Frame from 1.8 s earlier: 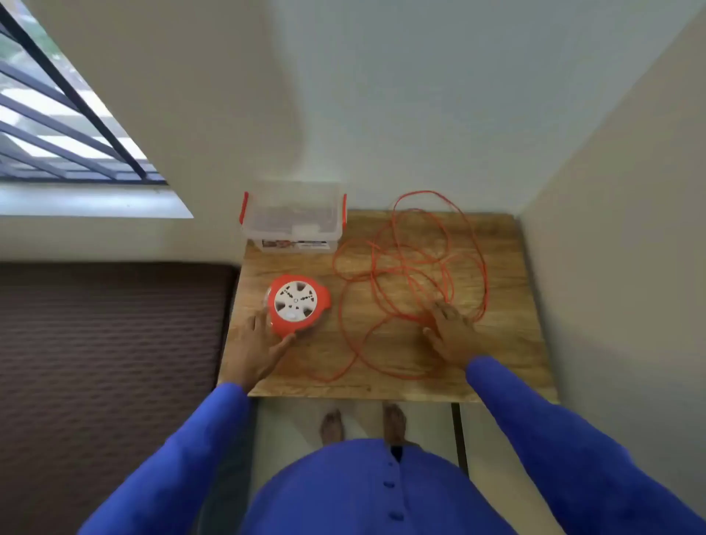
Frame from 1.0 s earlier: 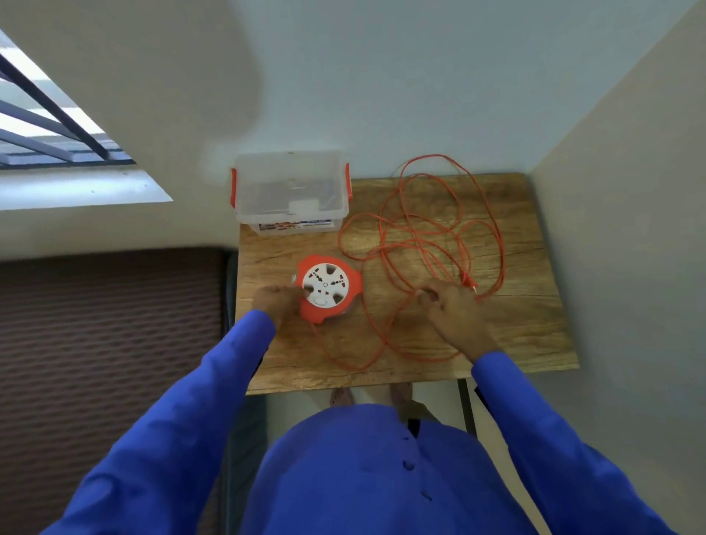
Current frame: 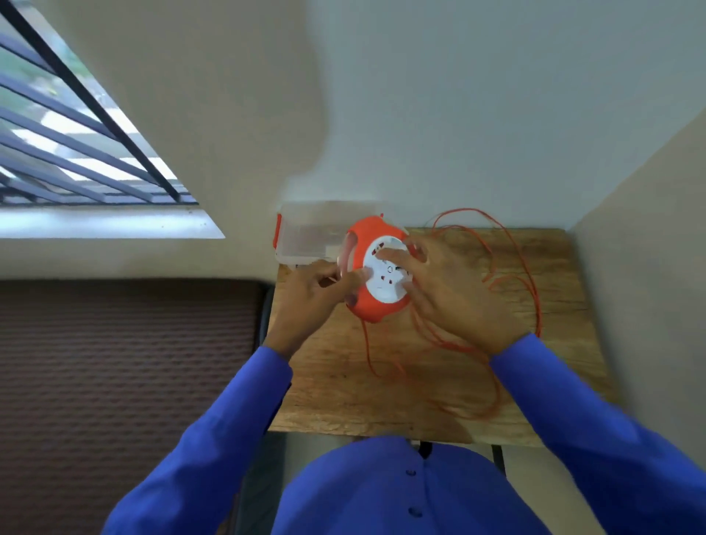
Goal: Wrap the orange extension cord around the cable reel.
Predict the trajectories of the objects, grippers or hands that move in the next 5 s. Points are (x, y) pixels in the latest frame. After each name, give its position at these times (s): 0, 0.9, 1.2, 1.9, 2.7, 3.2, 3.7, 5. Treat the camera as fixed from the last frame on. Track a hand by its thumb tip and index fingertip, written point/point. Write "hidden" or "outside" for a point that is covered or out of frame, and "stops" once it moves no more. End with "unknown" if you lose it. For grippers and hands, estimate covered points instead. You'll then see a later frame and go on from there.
orange and white cable reel: (377, 268) (391, 174) (400, 188) (402, 193) (429, 193) (393, 168) (409, 192) (393, 210)
orange extension cord: (496, 276) (496, 276) (509, 306) (504, 304) (510, 301) (510, 305) (511, 304) (498, 307)
left hand: (365, 273)/(358, 293) (355, 102)/(422, 112) (391, 149)/(409, 123) (410, 163)/(409, 130) (447, 149)/(459, 134) (393, 121)/(418, 93) (404, 153)/(404, 137) (401, 183)/(389, 150)
right hand: (406, 281)/(383, 250) (422, 181)/(384, 183) (419, 204)/(378, 152) (413, 159)/(443, 203) (422, 184)/(416, 166) (408, 139)/(420, 173) (404, 181)/(418, 161) (394, 160)/(433, 208)

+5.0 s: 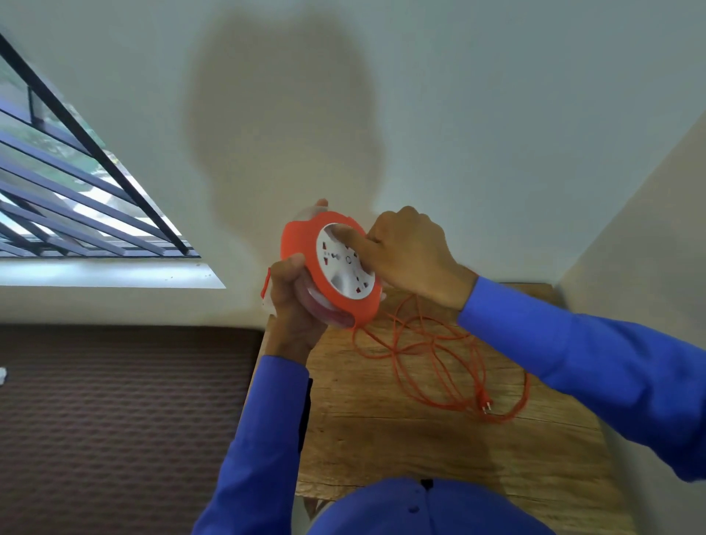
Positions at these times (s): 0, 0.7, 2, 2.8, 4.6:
orange and white cable reel: (333, 267) (341, 274) (331, 283) (329, 284) (324, 293)
left hand: (330, 245)/(341, 215) (319, 244)/(365, 229) (330, 263)/(343, 232) (322, 262)/(340, 234) (313, 273)/(338, 245)
right hand: (335, 224)/(378, 265) (360, 279)/(329, 257) (343, 244)/(366, 267) (321, 249)/(358, 276) (334, 301)/(313, 261)

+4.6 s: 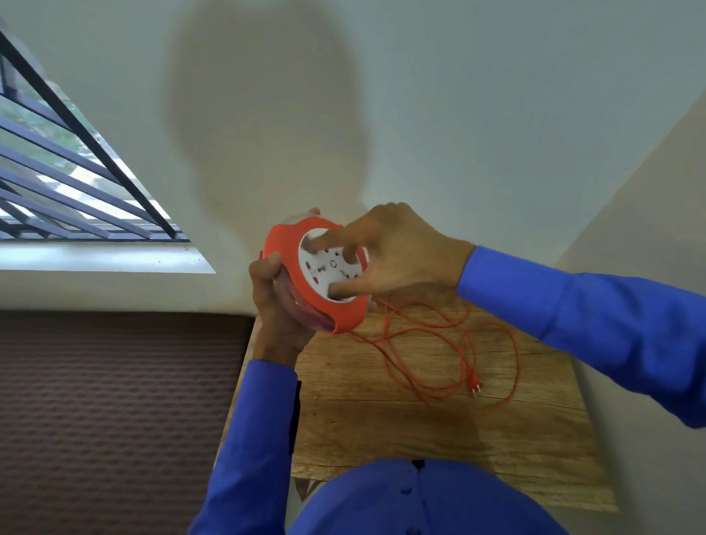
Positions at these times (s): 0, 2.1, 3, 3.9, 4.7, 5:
orange and white cable reel: (318, 272) (328, 283) (316, 281) (313, 273) (321, 271) (314, 276)
orange extension cord: (437, 350) (414, 360) (420, 349) (422, 352) (409, 337) (406, 340)
right hand: (328, 280)/(306, 239) (354, 297)/(327, 295) (348, 293)/(309, 276) (338, 277)/(326, 263) (331, 228)/(348, 284) (344, 279)/(320, 255)

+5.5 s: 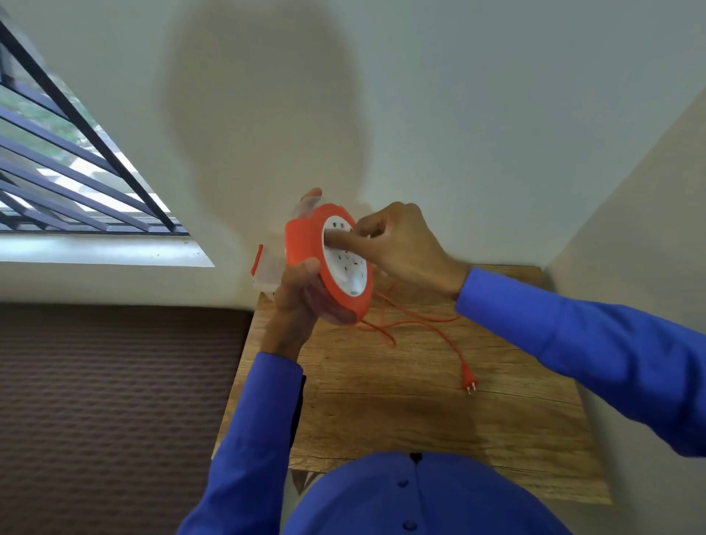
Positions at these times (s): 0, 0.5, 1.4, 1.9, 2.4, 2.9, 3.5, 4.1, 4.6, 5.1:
orange and white cable reel: (330, 261) (319, 266) (326, 270) (330, 281) (329, 260) (320, 263) (337, 260) (336, 275) (344, 260) (335, 269)
orange extension cord: (418, 324) (427, 324) (409, 341) (413, 346) (390, 353) (380, 413) (380, 399) (420, 339) (426, 349) (382, 381)
left hand: (331, 254)/(347, 220) (314, 240)/(333, 220) (337, 260)/(349, 251) (325, 252)/(343, 231) (331, 242)/(340, 218) (305, 235)/(325, 213) (348, 262)/(350, 228) (330, 247)/(344, 225) (354, 250)/(348, 231) (330, 238)/(353, 221)
right hand: (326, 230)/(355, 256) (346, 264)/(325, 239) (339, 233)/(350, 282) (353, 288)/(318, 270) (333, 216)/(360, 265) (347, 270)/(318, 242) (345, 222)/(362, 263) (362, 285)/(331, 267) (353, 221)/(365, 271) (358, 277)/(333, 252)

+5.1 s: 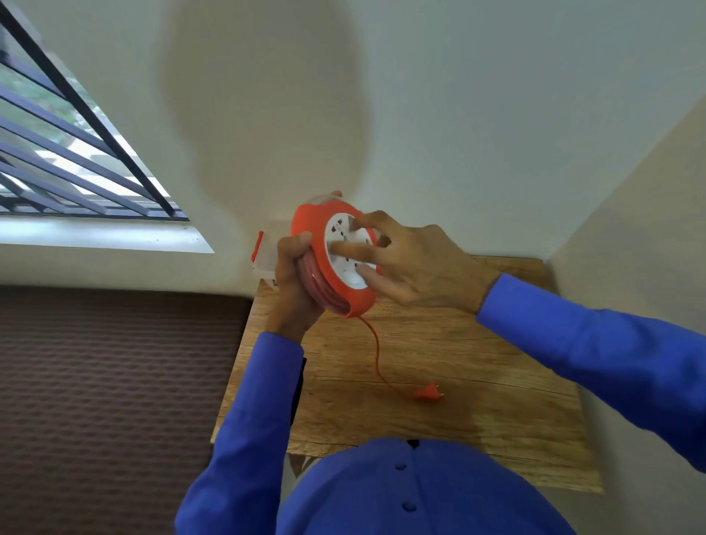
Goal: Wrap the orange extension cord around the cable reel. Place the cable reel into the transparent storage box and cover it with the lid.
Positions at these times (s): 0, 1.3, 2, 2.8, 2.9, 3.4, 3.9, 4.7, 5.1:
orange and white cable reel: (336, 256) (349, 263) (368, 286) (365, 319) (365, 319) (365, 319) (365, 319) (369, 318) (347, 321)
orange extension cord: (381, 370) (383, 328) (401, 309) (415, 295) (415, 295) (415, 295) (415, 295) (412, 297) (402, 307)
transparent box lid: (271, 249) (271, 249) (271, 249) (271, 249) (228, 178) (251, 196) (239, 185) (175, 185) (138, 201)
left hand: (331, 224)/(356, 208) (340, 229)/(366, 214) (316, 266)/(310, 257) (256, 261)/(248, 255) (258, 251)/(256, 251) (254, 256)/(264, 261) (245, 233)/(265, 246) (215, 254)/(224, 266) (197, 277)/(217, 282)
right hand: (360, 265)/(334, 239) (369, 275)/(346, 233) (378, 301)/(353, 280) (348, 246)/(353, 251) (349, 246)/(354, 250) (354, 250)/(349, 260) (353, 244)/(338, 247) (375, 327)/(394, 331) (361, 327)/(369, 333)

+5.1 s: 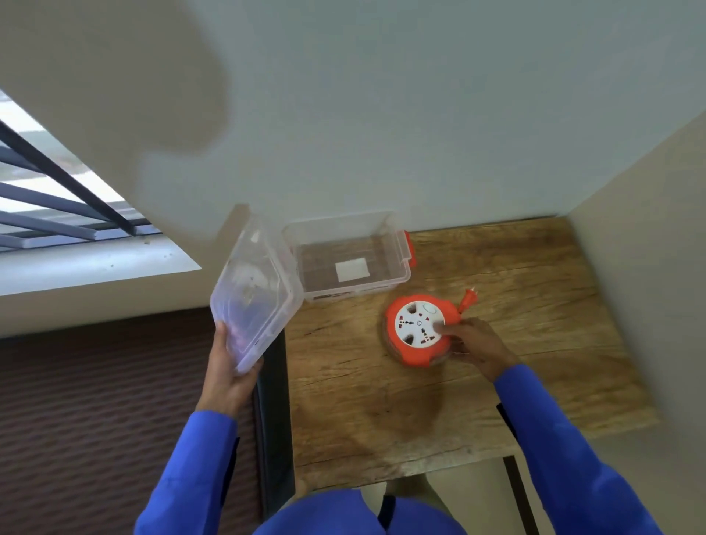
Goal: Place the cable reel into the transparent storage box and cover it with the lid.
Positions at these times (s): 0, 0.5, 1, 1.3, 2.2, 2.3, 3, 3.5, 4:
orange and white cable reel: (420, 329) (395, 280) (327, 253) (331, 270) (337, 260) stops
orange extension cord: (468, 299) (450, 237) (374, 224) (375, 248) hidden hidden (380, 229) stops
transparent box lid: (256, 292) (236, 291) (240, 279) (256, 268) (329, 249) (335, 247) (350, 253) stops
left hand: (225, 318)/(246, 315) (211, 323)/(230, 320) (196, 305)/(219, 296) (224, 298)/(244, 292) (269, 257)/(270, 260) (281, 249)/(273, 246) (298, 258)/(291, 255) (295, 257)/(297, 268) (305, 269)/(280, 250)
right hand: (435, 331)/(437, 332) (413, 286)/(428, 267) (338, 259)/(353, 249) (342, 273)/(349, 265) (403, 217)/(396, 226) (389, 239)/(394, 229) (400, 241)/(402, 236) (400, 241)/(403, 252) (404, 244)/(404, 243)

